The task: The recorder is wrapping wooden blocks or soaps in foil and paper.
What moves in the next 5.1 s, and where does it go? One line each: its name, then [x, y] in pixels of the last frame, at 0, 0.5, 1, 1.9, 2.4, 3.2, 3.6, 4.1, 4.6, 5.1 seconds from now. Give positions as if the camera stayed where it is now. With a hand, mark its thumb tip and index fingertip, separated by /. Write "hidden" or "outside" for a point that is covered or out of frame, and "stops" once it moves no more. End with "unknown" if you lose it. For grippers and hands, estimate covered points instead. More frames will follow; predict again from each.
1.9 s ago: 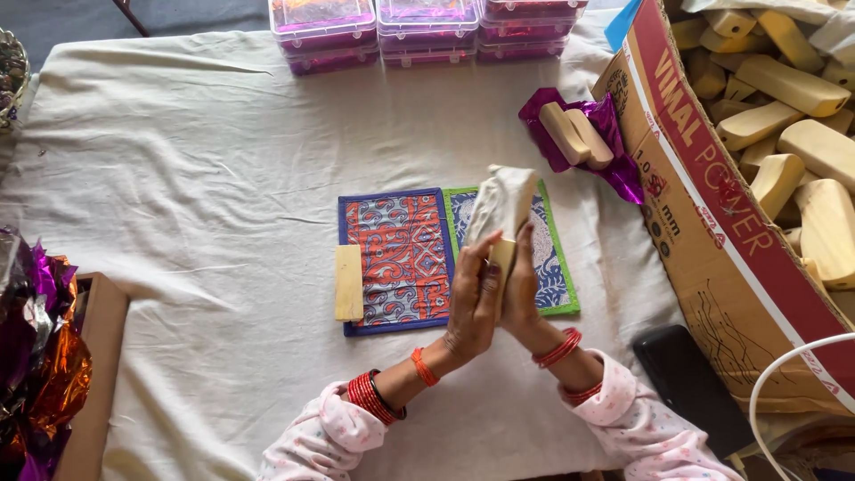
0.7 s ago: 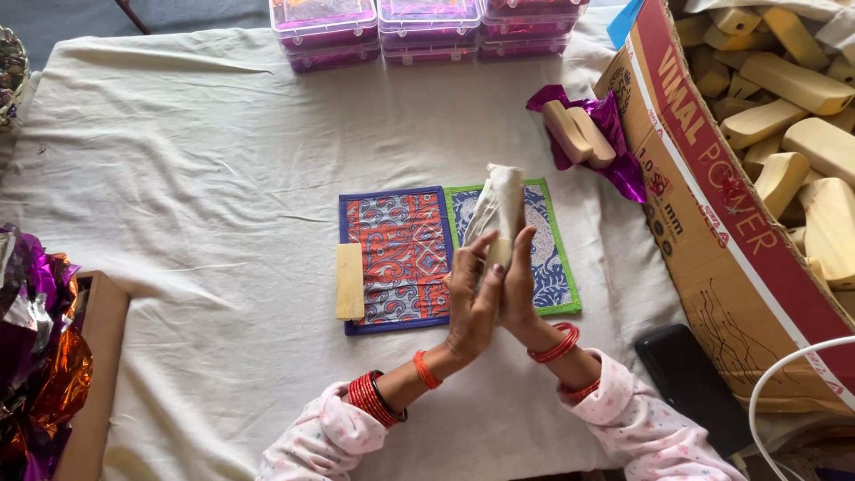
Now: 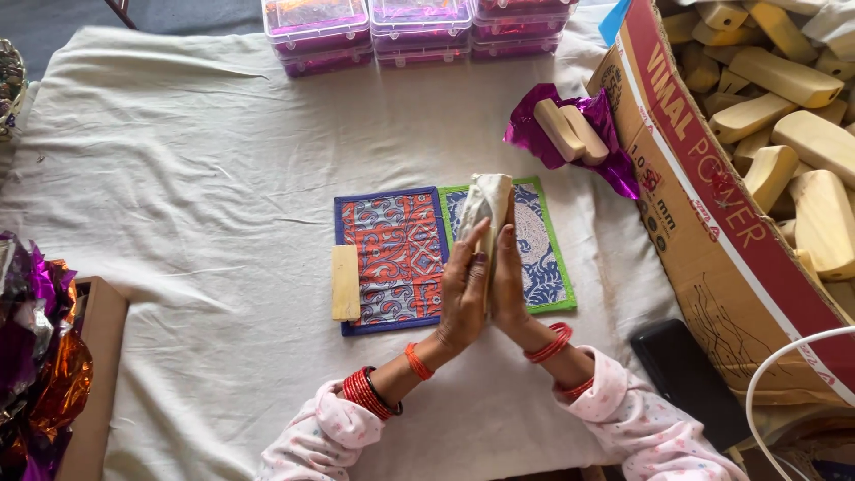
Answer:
off-white polishing cloth: [486, 216] [488, 213] [466, 238] [500, 217] [502, 210] [473, 233] [518, 207] [470, 245] [443, 274] [457, 261]
flat pale wooden block: hidden hidden hidden [486, 244] [503, 257] [507, 267] [509, 272] [472, 243] [436, 216] [437, 220]
left hand: [480, 254]/[482, 218] [463, 245]/[472, 220] [436, 229]/[447, 202] [486, 253]/[474, 211] [498, 264]/[489, 222] [469, 248]/[463, 200] [488, 270]/[494, 222] [440, 241]/[449, 195] [428, 235]/[434, 191] [445, 236]/[451, 193]
right hand: [505, 238]/[491, 214] [506, 245]/[482, 220] [484, 261]/[470, 228] [525, 245]/[494, 218] [533, 237]/[485, 224] [502, 266]/[495, 217] [544, 234]/[524, 198] [484, 276]/[485, 216] [459, 302]/[449, 244] [477, 277]/[472, 224]

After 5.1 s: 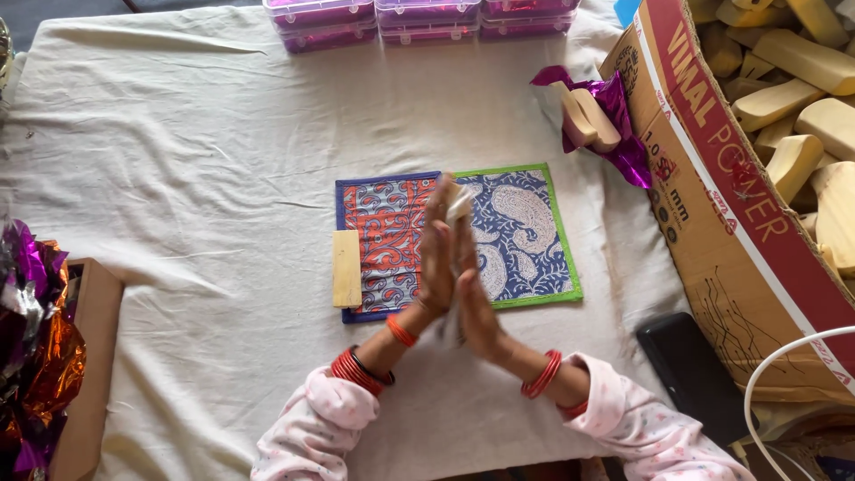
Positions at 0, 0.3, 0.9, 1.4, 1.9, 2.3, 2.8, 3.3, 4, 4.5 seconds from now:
off-white polishing cloth: [457, 254] [482, 209] [451, 261] [445, 277] [476, 225] [460, 232] [431, 287] [446, 277] [440, 281] [480, 239]
flat pale wooden block: [437, 212] [438, 215] [439, 221] [432, 218] [434, 212] [435, 209] [437, 204] [450, 207] [436, 206] [470, 228]
left hand: [444, 228]/[451, 183] [458, 245]/[468, 197] [420, 224]/[432, 181] [418, 220]/[427, 179] [464, 249]/[472, 198] [426, 228]/[453, 190] [392, 207]/[434, 175] [424, 218]/[448, 182] [436, 212]/[428, 173] [464, 229]/[464, 193]
right hand: [478, 271]/[473, 216] [497, 252]/[493, 203] [467, 303]/[468, 230] [465, 289]/[462, 233] [489, 242]/[487, 195] [471, 262]/[468, 206] [449, 295]/[443, 232] [468, 286]/[468, 224] [465, 285]/[468, 227] [506, 255]/[496, 213]

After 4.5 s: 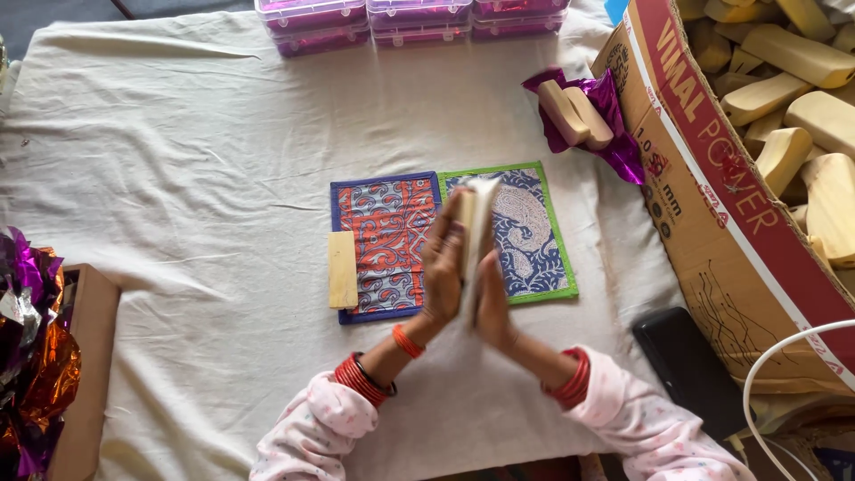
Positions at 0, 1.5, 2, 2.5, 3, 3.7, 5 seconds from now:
off-white polishing cloth: [478, 238] [447, 276] [453, 273] [486, 215] [504, 201] [499, 201] [443, 229]
flat pale wooden block: [468, 227] [438, 203] [444, 210] [477, 239] [501, 254] [496, 254] [445, 202]
left hand: [461, 229]/[462, 193] [436, 211]/[430, 177] [442, 216]/[440, 180] [473, 241]/[471, 205] [487, 250]/[488, 214] [486, 250]/[487, 214] [409, 218]/[430, 180]
right hand: [504, 253]/[494, 212] [469, 292]/[474, 225] [478, 292]/[480, 225] [512, 252]/[504, 198] [531, 233]/[512, 195] [524, 229]/[496, 204] [448, 275]/[448, 223]

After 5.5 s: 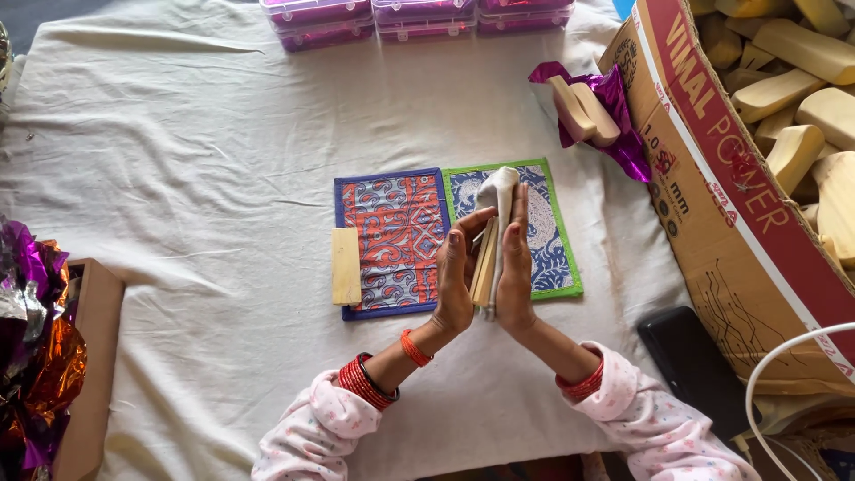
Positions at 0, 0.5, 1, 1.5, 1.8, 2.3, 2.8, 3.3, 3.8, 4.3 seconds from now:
off-white polishing cloth: [501, 220] [511, 218] [449, 265] [458, 251] [501, 205] [443, 273] [487, 234] [529, 206] [545, 199] [478, 229]
flat pale wooden block: [485, 263] [482, 255] [437, 196] [442, 195] [439, 198] [435, 203] [454, 212] [485, 248] [491, 251] hidden
left hand: [449, 232]/[485, 211] [478, 236]/[476, 205] [430, 214]/[424, 180] [437, 220]/[435, 176] [462, 233]/[466, 201] [425, 200]/[423, 172] [460, 217]/[457, 188] [480, 234]/[480, 209] [480, 240]/[482, 212] [441, 218]/[450, 195]
right hand: [511, 230]/[519, 188] [512, 242]/[512, 197] [463, 286]/[463, 227] [474, 282]/[470, 220] [497, 248]/[489, 191] [463, 305]/[460, 232] [497, 279]/[495, 215] [514, 242]/[514, 188] [515, 238]/[516, 187] [475, 279]/[479, 215]

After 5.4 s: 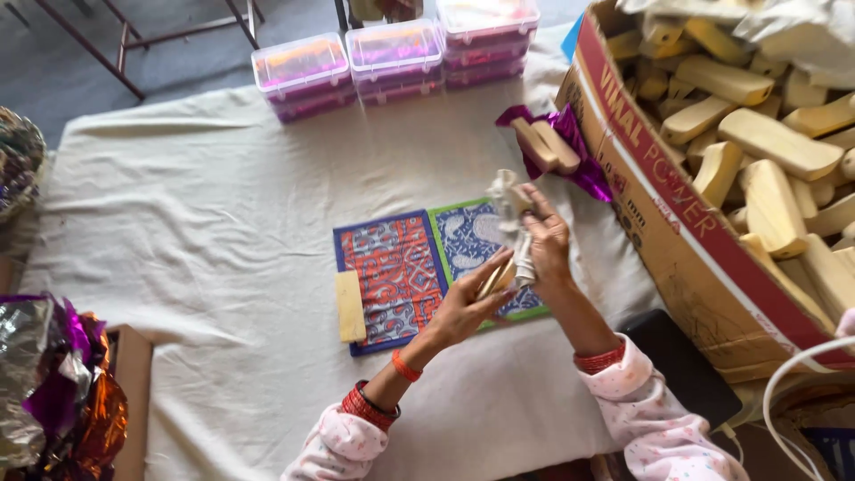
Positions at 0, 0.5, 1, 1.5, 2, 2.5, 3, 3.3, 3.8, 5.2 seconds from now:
off-white polishing cloth: [514, 224] [604, 275] [601, 257] [599, 239] stops
flat pale wooden block: [496, 278] hidden hidden hidden [417, 257] [417, 257] [417, 257] [417, 257] hidden [443, 223]
purple and silver foil sheet: [561, 151] [561, 151] [541, 128] [538, 139] [494, 117] [491, 149] [506, 133] [489, 216] [428, 248] [420, 259]
pair of rounded wooden blocks: [545, 146] [545, 146] [530, 123] [527, 131] [494, 127] [548, 101] [707, 21] hidden hidden hidden
left hand: [505, 287]/[505, 243] [418, 262]/[412, 230] [429, 262]/[407, 250] [507, 193]/[455, 153] [508, 143]/[463, 136] [452, 153]/[444, 138] [486, 179]/[511, 153] [471, 248]/[498, 239] [442, 264]/[445, 255] [444, 232]/[448, 215]
right hand: [527, 215]/[525, 183] [559, 191]/[563, 177] [526, 151]/[535, 106] [515, 161]/[526, 115] [486, 177]/[492, 119] [537, 108]/[557, 72] [685, 67]/outside [673, 64]/[685, 29] [445, 259]/[431, 224] [440, 299]/[421, 281]

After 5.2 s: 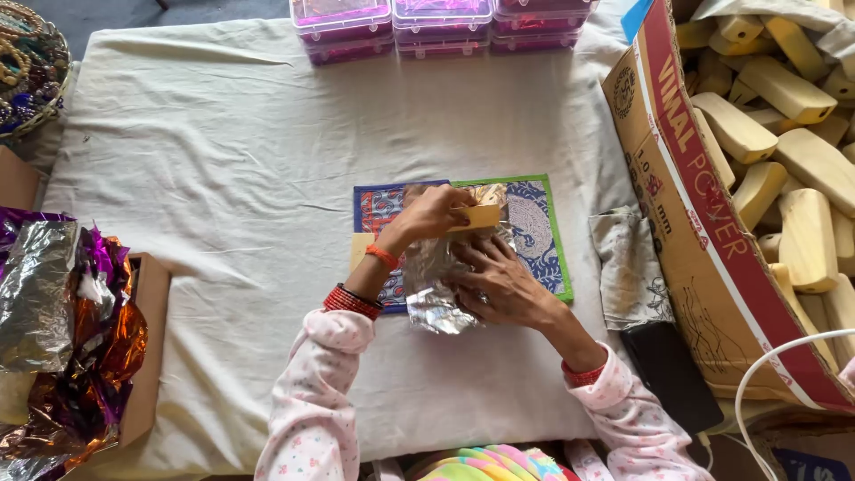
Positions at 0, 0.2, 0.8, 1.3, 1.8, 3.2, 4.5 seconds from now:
flat pale wooden block: [472, 216] [465, 215] [455, 209] [454, 213] [465, 209] [462, 216] [459, 218]
flat pale wooden block: [361, 257] [361, 257] [361, 257] [367, 259] [444, 200] [462, 205] [458, 208]
purple and silver foil sheet: [448, 263] [454, 265] [472, 239] [470, 238] [462, 260] [463, 246] [457, 245]
left hand: [468, 220]/[475, 202] [463, 215]/[468, 201] [451, 222]/[444, 180] [390, 276]/[349, 222] [432, 204]/[429, 192] [437, 226]/[445, 192] [447, 230]/[439, 191]
right hand: [458, 293]/[441, 273] [469, 305]/[452, 287] [482, 232]/[466, 195] [488, 227]/[473, 206] [459, 281]/[442, 262] [493, 223]/[484, 189] [501, 227]/[482, 195]

